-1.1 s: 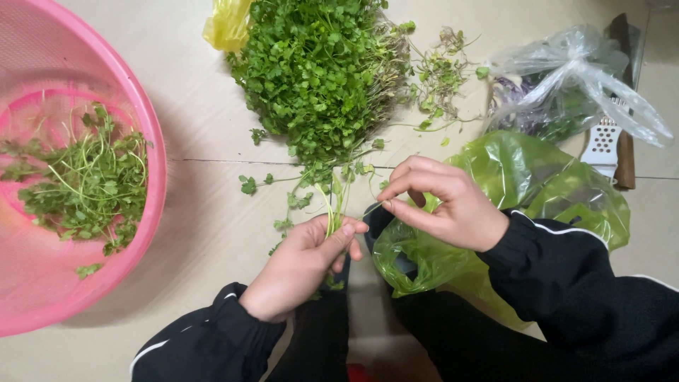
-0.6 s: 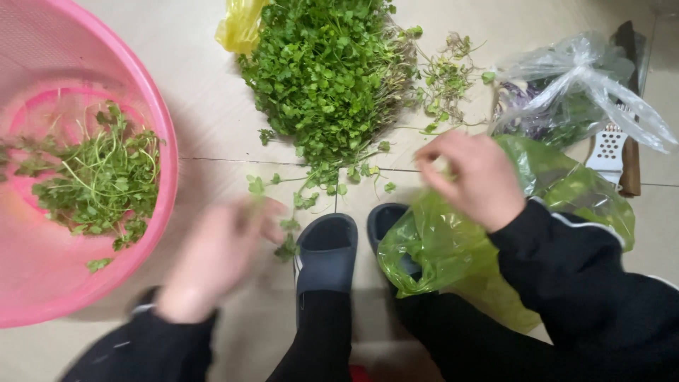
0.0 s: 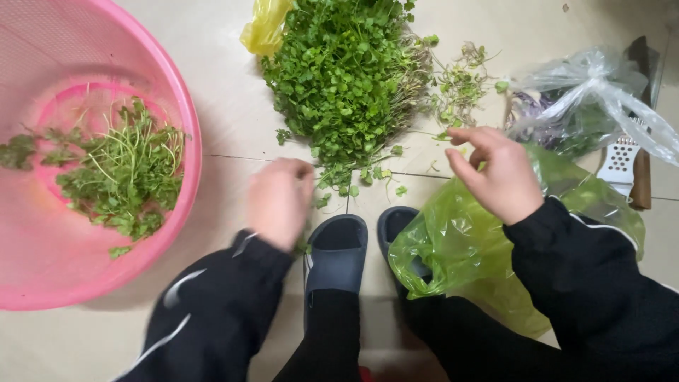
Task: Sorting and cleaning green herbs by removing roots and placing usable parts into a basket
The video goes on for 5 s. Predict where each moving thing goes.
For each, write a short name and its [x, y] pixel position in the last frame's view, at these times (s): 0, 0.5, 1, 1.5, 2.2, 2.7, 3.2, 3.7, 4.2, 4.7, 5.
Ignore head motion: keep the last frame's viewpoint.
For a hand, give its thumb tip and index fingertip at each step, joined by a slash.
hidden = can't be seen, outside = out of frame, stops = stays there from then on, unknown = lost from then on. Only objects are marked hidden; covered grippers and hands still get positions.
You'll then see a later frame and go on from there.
bunch of green herb sprigs: hidden hidden [350, 216] [365, 217] [354, 242] [332, 253] [311, 199] [359, 208] [357, 216] [347, 210] [331, 209]
left hand: [306, 174]/[306, 173] [329, 201]/[323, 202] [351, 223]/[346, 223] [366, 221]/[364, 211] [357, 201]/[372, 210] [348, 201]/[369, 205] [313, 172]/[334, 161] [367, 204]/[391, 198] [369, 206]/[390, 206] [353, 197]/[369, 184] [330, 192]/[344, 180]
right hand: [452, 153]/[449, 133] [418, 180]/[408, 172] [393, 201]/[391, 197] [390, 212]/[391, 211] [442, 147]/[449, 126] [391, 166]/[391, 158] [403, 210]/[399, 214] [407, 205]/[398, 211] [403, 191]/[402, 186] [422, 159]/[417, 160] [447, 146]/[473, 107]

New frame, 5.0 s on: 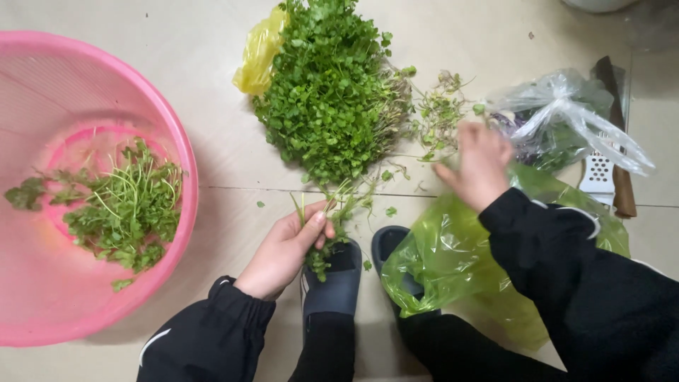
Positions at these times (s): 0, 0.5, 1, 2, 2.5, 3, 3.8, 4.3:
bunch of green herb sprigs: [324, 231] [312, 218] [336, 214] [321, 212] [335, 210] [337, 231] [265, 251] [226, 265]
left hand: [322, 216]/[335, 203] [313, 208]/[317, 202] [345, 205]/[351, 209] [327, 201]/[335, 209] [341, 204]/[353, 204] [347, 222]/[341, 243] [247, 221]/[271, 218] [222, 241]/[215, 238]
right hand: [432, 166]/[454, 128] [360, 196]/[359, 192] [376, 183]/[377, 185] [379, 189]/[378, 181] [383, 208]/[381, 206] [384, 209]/[383, 207] [311, 206]/[289, 185] [304, 188]/[295, 183]

